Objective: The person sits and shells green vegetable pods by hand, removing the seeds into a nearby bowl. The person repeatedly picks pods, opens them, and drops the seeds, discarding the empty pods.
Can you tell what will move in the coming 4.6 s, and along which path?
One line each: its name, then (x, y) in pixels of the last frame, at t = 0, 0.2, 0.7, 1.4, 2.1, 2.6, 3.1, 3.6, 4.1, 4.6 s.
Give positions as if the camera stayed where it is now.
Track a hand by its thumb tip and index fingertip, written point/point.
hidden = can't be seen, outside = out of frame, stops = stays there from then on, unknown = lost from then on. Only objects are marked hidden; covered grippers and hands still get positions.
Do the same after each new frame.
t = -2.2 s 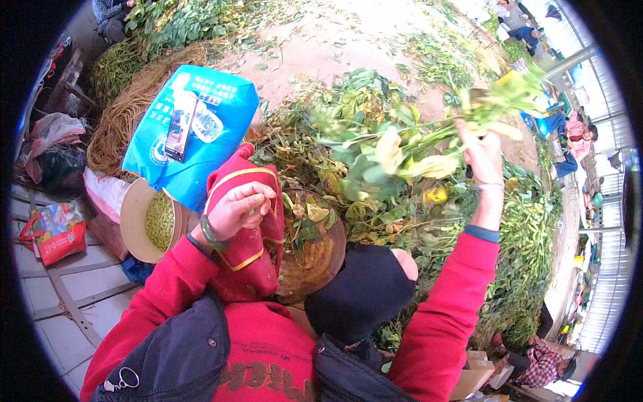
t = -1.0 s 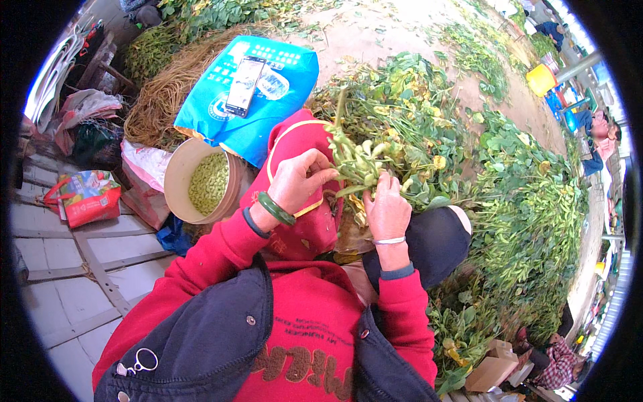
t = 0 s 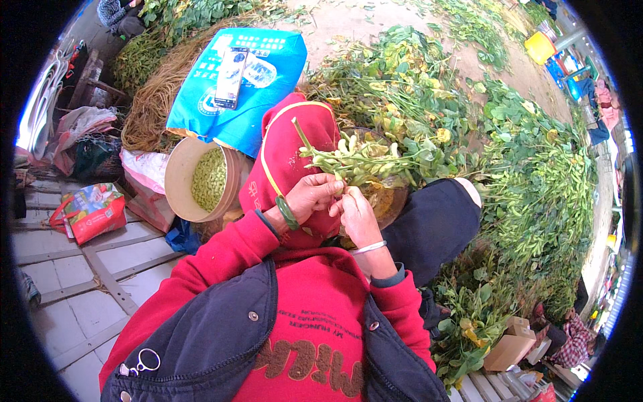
leafy soybean stalk with green pods: (362, 163) (360, 163) (361, 168) (360, 171) (361, 171) (352, 156) (343, 163) (345, 172) (344, 169) (345, 158)
left hand: (339, 182)/(342, 191) (341, 183)/(342, 190) (338, 190)/(341, 196) (336, 189)/(343, 194) (325, 183)/(331, 184) (313, 174)/(324, 168) (346, 184)/(351, 188) (343, 192)/(346, 199) (341, 190)/(351, 195) (334, 178)/(348, 183)
right hand: (346, 194)/(340, 200) (343, 196)/(340, 200) (344, 198)/(340, 204) (345, 198)/(348, 197) (348, 194)/(354, 193) (359, 185)/(362, 185) (351, 203)/(347, 203) (342, 210)/(343, 207) (354, 202)/(348, 207) (354, 188)/(348, 186)

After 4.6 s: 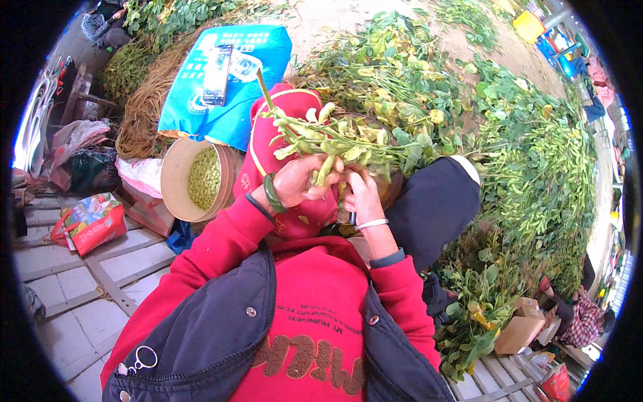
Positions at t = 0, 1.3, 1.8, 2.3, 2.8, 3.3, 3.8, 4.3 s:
leafy soybean stalk with green pods: (337, 144) (331, 150) (331, 149) (330, 154) (330, 154) (326, 149) (323, 140) (321, 135)
left hand: (326, 164)/(341, 168) (347, 168)/(351, 174) (352, 175)/(351, 183) (348, 181)/(350, 187) (341, 187)/(345, 190) (336, 182)/(345, 166) (328, 180)/(330, 184) (329, 177)/(340, 174)
right hand: (348, 173)/(342, 172) (346, 187)/(355, 166) (349, 191)/(349, 191) (349, 193)/(349, 194) (341, 180)/(348, 173) (336, 175)/(343, 169) (342, 166)/(347, 156) (346, 156)/(354, 146)

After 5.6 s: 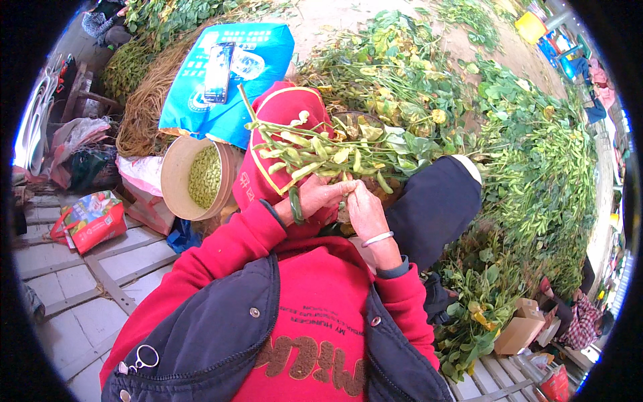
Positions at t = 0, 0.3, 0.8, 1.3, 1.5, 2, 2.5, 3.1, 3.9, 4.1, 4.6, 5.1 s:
leafy soybean stalk with green pods: (327, 154) (323, 153) (323, 165) (338, 154) (339, 154) (339, 159) (325, 140) (327, 159) (327, 164) (322, 153) (327, 161) (328, 162)
handful of shelled green beans: hidden hidden (312, 215) hidden hidden hidden (295, 177) (307, 187) (323, 198) (319, 189) hidden hidden
left hand: (350, 182)/(354, 186) (342, 186)/(348, 187) (333, 198)/(336, 214) (336, 169)/(339, 177) (336, 173)/(337, 180) (337, 181)/(343, 185) (307, 163)/(322, 158) (349, 175)/(350, 185) (334, 190)/(345, 196) (333, 183)/(350, 182) (371, 183)/(372, 193) (371, 191)/(372, 197)
right hand: (351, 190)/(353, 190) (337, 174)/(351, 172) (337, 161)/(345, 150) (344, 187)/(347, 184) (338, 190)/(341, 188) (353, 184)/(356, 185) (358, 177)/(363, 177) (348, 194)/(351, 192) (377, 154)/(385, 151) (383, 154)/(387, 155) (374, 203)/(373, 198) (371, 205)/(369, 199)

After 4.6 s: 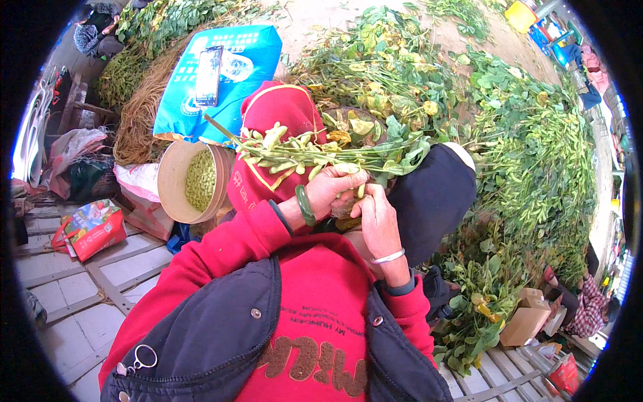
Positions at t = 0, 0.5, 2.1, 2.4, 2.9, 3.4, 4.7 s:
handful of shelled green beans: hidden hidden (336, 202) (280, 208) hidden hidden hidden
left hand: (362, 175)/(363, 185) (363, 183)/(364, 190) (350, 195)/(354, 200) (288, 186)/(299, 196) (161, 165)/(160, 157) (353, 184)/(356, 173) (373, 176)/(370, 183)
right hand: (367, 195)/(365, 190) (364, 198)/(362, 192) (368, 184)/(372, 191) (375, 183)/(380, 186) (383, 178)/(383, 175) (365, 180)/(366, 181) (374, 192)/(371, 195)

